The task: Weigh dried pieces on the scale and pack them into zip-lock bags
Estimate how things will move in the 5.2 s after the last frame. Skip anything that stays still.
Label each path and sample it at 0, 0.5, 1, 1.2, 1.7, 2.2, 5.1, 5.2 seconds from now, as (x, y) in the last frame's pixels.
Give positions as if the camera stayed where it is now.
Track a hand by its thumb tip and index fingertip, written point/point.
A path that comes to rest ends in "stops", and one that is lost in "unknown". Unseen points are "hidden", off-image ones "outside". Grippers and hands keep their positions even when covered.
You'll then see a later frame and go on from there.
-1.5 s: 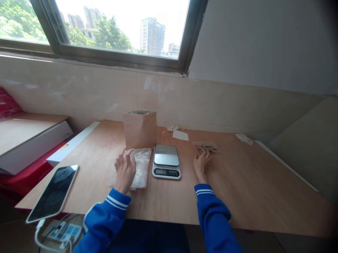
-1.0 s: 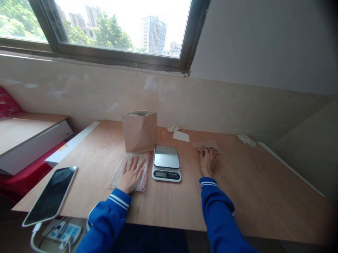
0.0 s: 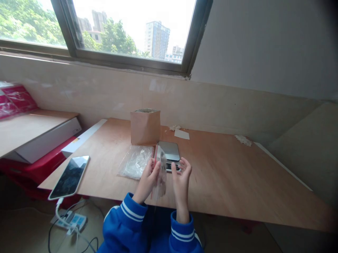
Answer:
clear zip-lock bag with red seal: (159, 174) (152, 158) (154, 157) (156, 158) (166, 164) (161, 161) (174, 158) (175, 157)
left hand: (160, 163)/(158, 168) (159, 162)/(160, 167) (165, 164)/(164, 170) (166, 166)/(165, 171) (156, 155)/(154, 161) (149, 152)/(146, 157) (171, 157)/(173, 150) (171, 151)/(170, 144)
right hand: (174, 163)/(178, 159) (160, 166)/(155, 157) (165, 166)/(158, 162) (167, 165)/(159, 164) (187, 164)/(177, 159) (169, 162)/(164, 158) (179, 157)/(170, 153) (182, 157)/(171, 152)

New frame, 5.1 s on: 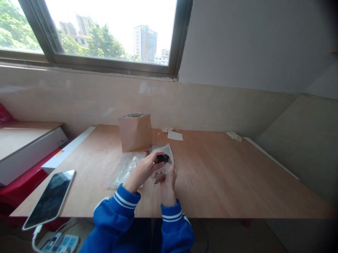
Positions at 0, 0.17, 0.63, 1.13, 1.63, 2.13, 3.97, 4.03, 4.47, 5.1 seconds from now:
clear zip-lock bag with red seal: (164, 166) (165, 165) (175, 167) (194, 176) (191, 175) (188, 174) (179, 170) (181, 167) (189, 173) (190, 178)
handful of dark and tan dried pieces: (162, 159) (162, 153) (151, 133) (140, 121) (132, 112) hidden hidden hidden hidden hidden
left hand: (163, 163)/(164, 155) (163, 157)/(161, 150) (151, 133)/(147, 127) unknown
right hand: (172, 162)/(163, 158) (175, 161)/(164, 157) (186, 166)/(181, 160) (201, 177)/(198, 170) (201, 177)/(196, 169) (197, 173)/(192, 165) (193, 171)/(191, 161) (192, 171)/(191, 161) (191, 174)/(189, 169) (190, 174)/(189, 169)

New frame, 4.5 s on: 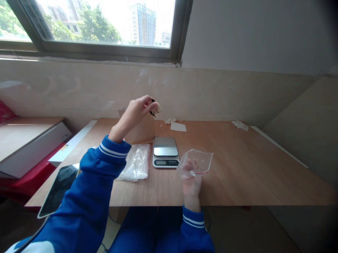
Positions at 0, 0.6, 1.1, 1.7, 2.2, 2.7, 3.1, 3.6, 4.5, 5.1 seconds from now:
clear zip-lock bag with red seal: (194, 164) (196, 170) (186, 177) (153, 163) (137, 159) (139, 160) (136, 159) (135, 160) (133, 163) (133, 163)
left hand: (158, 104)/(155, 106) (145, 107)/(145, 106) (176, 161)/(177, 159) (146, 153)/(146, 156) (127, 149)/(127, 151) (132, 150)/(130, 152) (123, 148)/(122, 149) (147, 156)/(148, 148) (166, 177)/(172, 174) (133, 99)/(138, 95)

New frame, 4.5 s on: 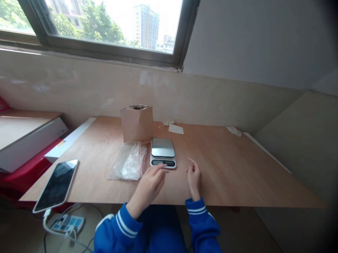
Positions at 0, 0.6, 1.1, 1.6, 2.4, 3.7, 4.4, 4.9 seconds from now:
left hand: (162, 176)/(169, 173) (136, 101)/(141, 97) (139, 109)/(140, 114) (142, 117)/(141, 117) (140, 117)/(143, 119) (154, 123)/(156, 121) (134, 118)/(132, 122) unknown
right hand: (190, 164)/(188, 159) (192, 166)/(189, 163) (192, 165)/(189, 163) (191, 166)/(188, 164) (191, 165)/(187, 164) (191, 165)/(190, 162) (193, 166)/(194, 162) (192, 166)/(194, 162)

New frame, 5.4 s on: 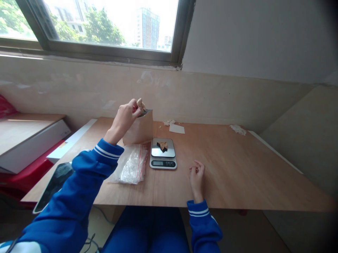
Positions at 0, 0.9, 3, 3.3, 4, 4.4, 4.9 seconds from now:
tan dried pieces: (140, 105) (159, 149) stops
long black dried piece: hidden hidden hidden (145, 123) (173, 153) (174, 154) (169, 151)
left hand: (142, 109)/(140, 111) (160, 145)/(155, 147) (140, 128)/(142, 128) (139, 124)/(140, 127) (166, 150)/(169, 150) (163, 153)/(164, 151) (132, 160)/(133, 160)

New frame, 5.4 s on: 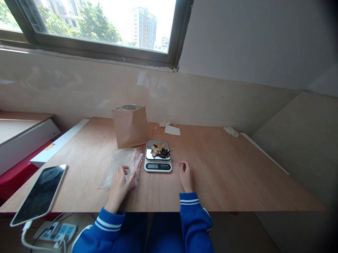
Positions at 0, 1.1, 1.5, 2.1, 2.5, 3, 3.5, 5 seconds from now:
clear zip-lock bag with red seal: (128, 165) (133, 164) (136, 160) (136, 158) (142, 157) (144, 156) (138, 155) (137, 160)
long black dried piece: (164, 153) (164, 153) (164, 153) (166, 155) (163, 144) (147, 158) (139, 158) hidden
left hand: (134, 171)/(129, 170) (129, 161)/(126, 171) (138, 151)/(133, 162) (134, 151)/(134, 159) (141, 150)/(142, 156) (140, 151)/(140, 157) (135, 151)/(133, 159) (128, 155)/(130, 164)
right hand: (182, 164)/(179, 164) (164, 170)/(163, 175) (170, 152)/(174, 151) (170, 152)/(174, 153) (163, 142)/(168, 143) (158, 144)/(156, 146) (152, 155)/(151, 148) (157, 148)/(156, 143)

